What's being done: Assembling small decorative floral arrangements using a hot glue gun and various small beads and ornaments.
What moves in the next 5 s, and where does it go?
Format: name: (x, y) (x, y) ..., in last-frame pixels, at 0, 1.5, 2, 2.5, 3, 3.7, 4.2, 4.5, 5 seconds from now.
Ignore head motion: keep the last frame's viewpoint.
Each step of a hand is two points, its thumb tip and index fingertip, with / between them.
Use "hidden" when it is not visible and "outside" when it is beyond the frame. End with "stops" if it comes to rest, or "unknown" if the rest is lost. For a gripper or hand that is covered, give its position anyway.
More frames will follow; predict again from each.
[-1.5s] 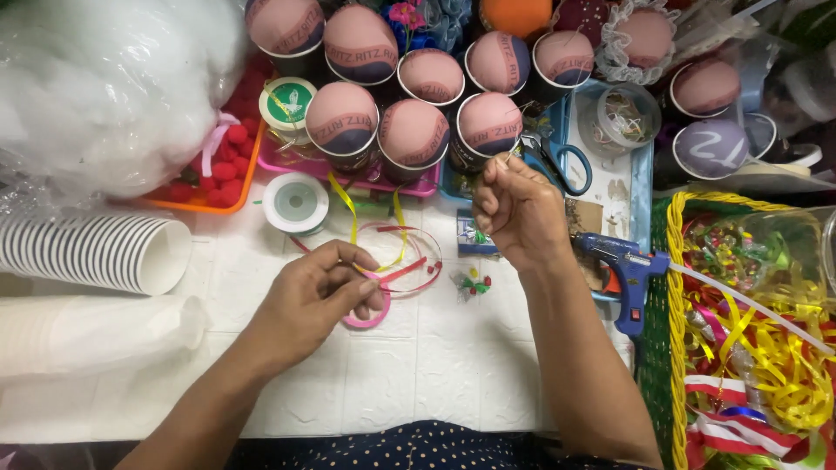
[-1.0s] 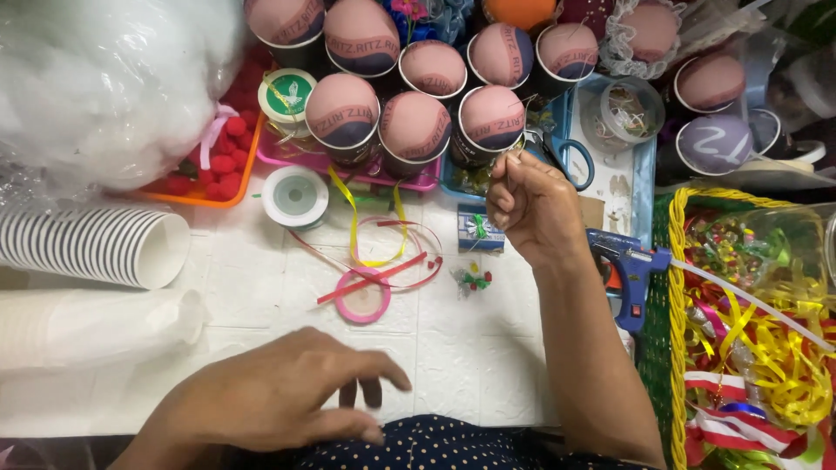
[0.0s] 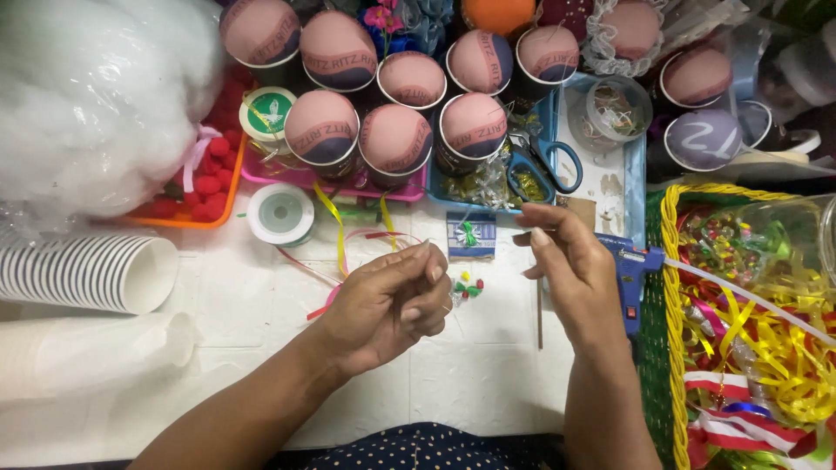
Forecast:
thin pale thread: (451, 225) (441, 253) (454, 221) (476, 211) (476, 240) (477, 218) (503, 227) (517, 228) (496, 206)
left hand: (425, 249)/(438, 274) (477, 295)/(487, 292) (493, 264)/(498, 266) (512, 259)/(510, 264) (497, 283)/(498, 282) (496, 255)/(500, 258) (513, 241)/(510, 241) (520, 230)/(507, 237) (503, 209)/(500, 218)
right hand: (535, 233)/(521, 210) (492, 313)/(491, 331) outside/(528, 389) (577, 411)/(541, 356) (504, 291)/(494, 304) (514, 275)/(511, 293) (547, 228)/(540, 236) (540, 213)/(529, 218) (508, 226)/(490, 249)

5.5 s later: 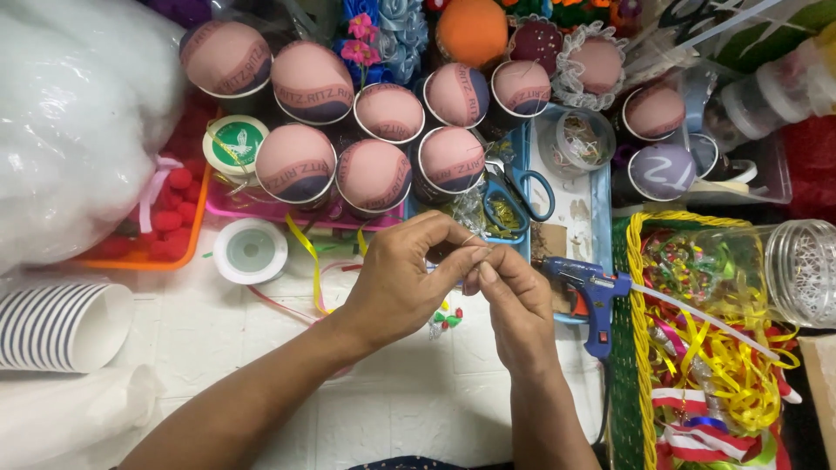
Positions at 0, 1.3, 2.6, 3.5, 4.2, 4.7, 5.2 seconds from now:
thin pale thread: (472, 243) (467, 239) (465, 240) (462, 238) (462, 238) (458, 246) (428, 217)
left hand: (479, 248)/(482, 251) (476, 255)/(479, 248) (480, 262)/(484, 254) (469, 254)/(475, 249) (468, 248)/(472, 241) (461, 228)/(466, 234) (428, 194)/(430, 197)
right hand: (486, 267)/(470, 287) (501, 273)/(485, 276) (478, 278)/(491, 274) (475, 269)/(481, 267) (480, 262)/(475, 256) (491, 269)/(475, 275) (493, 274)/(478, 279)

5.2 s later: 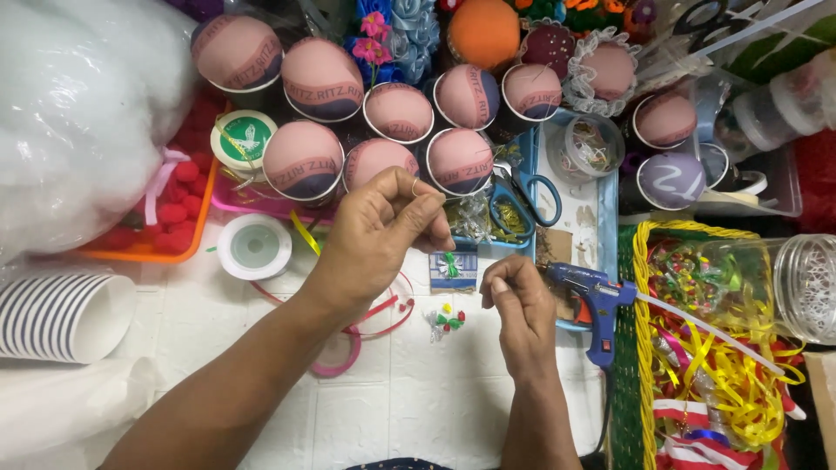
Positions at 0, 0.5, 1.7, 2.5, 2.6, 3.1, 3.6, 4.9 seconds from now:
thin pale thread: (438, 219) (456, 233) (505, 265) (477, 240) (478, 240) (485, 256) stops
left hand: (439, 197)/(441, 200) (456, 211)/(458, 217) (500, 268)/(499, 269) (473, 228)/(477, 231) (474, 229)/(477, 231) (482, 243)/(484, 243) (477, 247)/(482, 247) (473, 249)/(478, 245)
right hand: (501, 279)/(485, 283) (508, 278)/(497, 260) (527, 259)/(515, 258) (494, 265)/(480, 283) (496, 265)/(485, 282) (502, 264)/(497, 274) (501, 254)/(494, 266) (499, 263)/(502, 261)

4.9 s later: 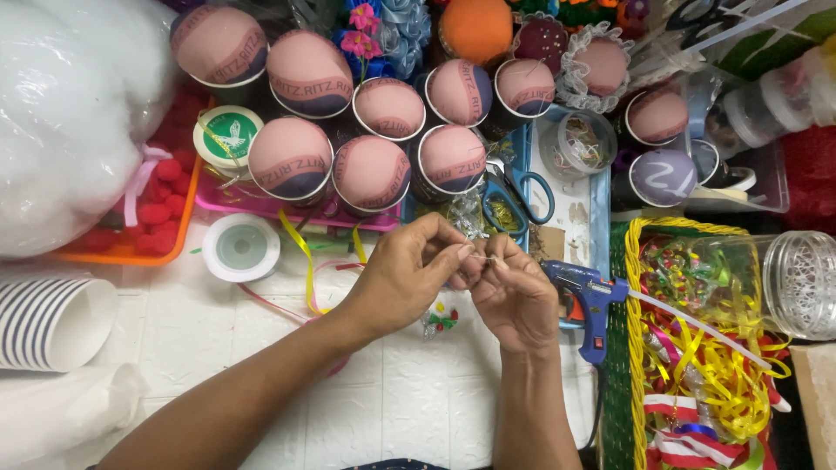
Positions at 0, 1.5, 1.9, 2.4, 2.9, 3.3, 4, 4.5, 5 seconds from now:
thin pale thread: (481, 256) (443, 243) (513, 337) (523, 246) hidden hidden hidden hidden hidden
left hand: (467, 250)/(471, 246) (434, 208)/(430, 216) (507, 369)/(503, 373) (482, 401)/(480, 401) (386, 330)/(390, 317) (359, 289)/(363, 265) (356, 272)/(359, 266) stops
right hand: (493, 264)/(496, 261) (501, 301)/(488, 305) (545, 332)/(491, 316) (529, 296)/(528, 311) (538, 283)/(548, 261) (405, 298)/(387, 292) (383, 277)/(380, 272) (389, 269)/(390, 266) (417, 258)/(411, 265)

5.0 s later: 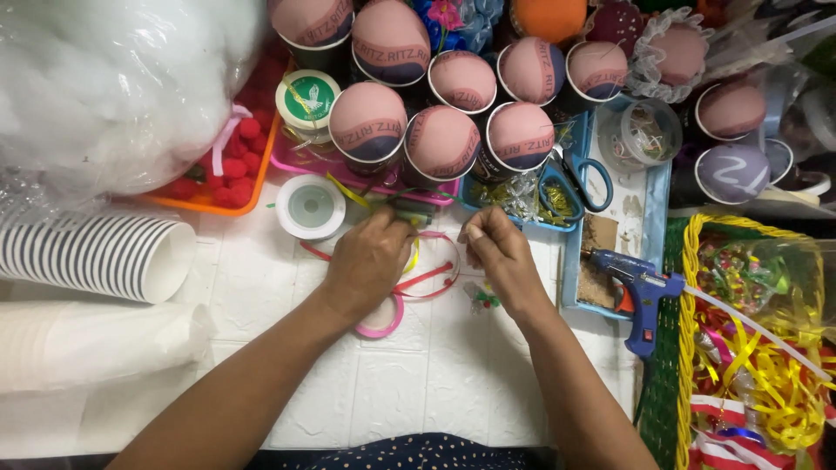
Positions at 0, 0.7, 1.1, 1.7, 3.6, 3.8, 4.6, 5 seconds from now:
light green thread spool: (411, 217) (411, 217) (420, 213) (429, 208) outside (373, 364) (565, 275) (550, 286)
left hand: (409, 239)/(409, 237) (418, 249)/(390, 260) (415, 223)/(415, 220) (426, 216)/(420, 200) (63, 418)/outside (338, 387)/(351, 323) (542, 271)/(564, 261) (522, 299)/(542, 297)
right hand: (473, 231)/(466, 238) (496, 238)/(490, 241) (487, 248)/(480, 251) (490, 248)/(483, 253) (487, 243)/(481, 241) (495, 266)/(500, 245) (561, 331)/(535, 346) (565, 326)/(556, 341)

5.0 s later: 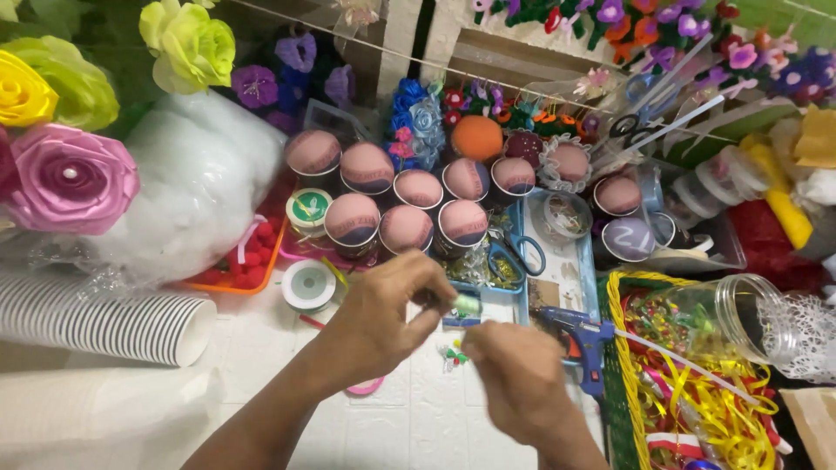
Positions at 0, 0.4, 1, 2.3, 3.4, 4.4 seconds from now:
light green thread spool: (457, 302) (498, 344) (487, 357) (453, 342) (394, 294) (394, 294)
thin red ribbon: (313, 322) (313, 322) (313, 322) (313, 322) (334, 328) (365, 354)
left hand: (443, 314)/(452, 308) (468, 334)/(471, 316) (456, 330)/(456, 318) (433, 336)/(439, 325) (416, 334)/(418, 335) (454, 345)/(456, 346)
right hand: (481, 336)/(477, 348) (467, 318)/(477, 303) (479, 317)/(478, 317) (491, 317)/(479, 334) (495, 341)/(489, 339) (500, 346)/(497, 342)

